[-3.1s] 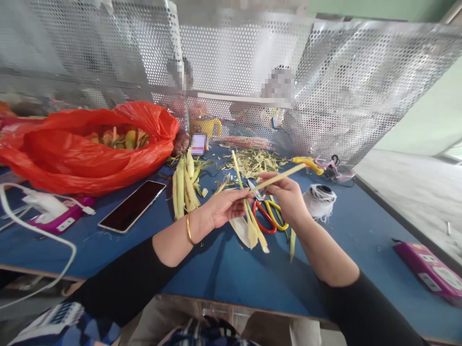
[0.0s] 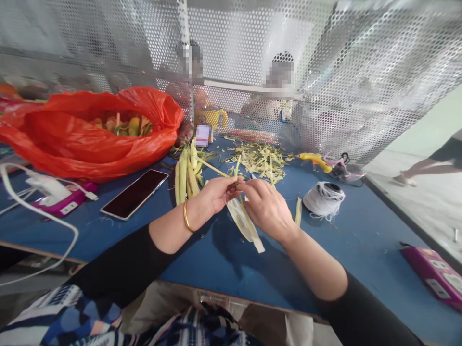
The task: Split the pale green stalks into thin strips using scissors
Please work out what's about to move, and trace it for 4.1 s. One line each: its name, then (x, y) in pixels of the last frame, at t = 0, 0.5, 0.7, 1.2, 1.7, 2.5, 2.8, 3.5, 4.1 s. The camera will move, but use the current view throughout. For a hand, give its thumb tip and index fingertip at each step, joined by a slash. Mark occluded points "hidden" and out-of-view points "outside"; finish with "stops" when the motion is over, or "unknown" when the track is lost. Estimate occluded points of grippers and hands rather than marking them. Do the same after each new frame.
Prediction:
pale green stalk strips: (238, 185) (242, 187) (244, 188) (255, 205) (239, 189) (245, 189) (254, 189) (260, 187) (259, 191)
left hand: (238, 179)/(243, 183) (248, 183)/(249, 189) (253, 188)/(249, 193) (264, 216)/(262, 221) (246, 185)/(244, 187) (248, 183)/(253, 186) (259, 182)/(263, 187) (266, 189)/(261, 202) (261, 191)/(257, 196)
right hand: (243, 196)/(238, 193) (259, 195)/(263, 209) (260, 196)/(265, 210) (248, 191)/(254, 199) (243, 204)/(245, 209) (255, 192)/(248, 193) (259, 184)/(268, 195) (266, 182)/(259, 188) (260, 182)/(269, 194)

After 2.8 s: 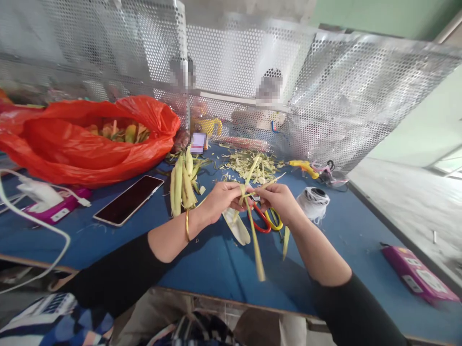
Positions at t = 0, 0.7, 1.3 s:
left hand: (251, 187)/(255, 192) (258, 194)/(253, 205) (253, 196)/(249, 200)
right hand: (251, 189)/(260, 199) (256, 187)/(251, 193) (252, 187)/(260, 199)

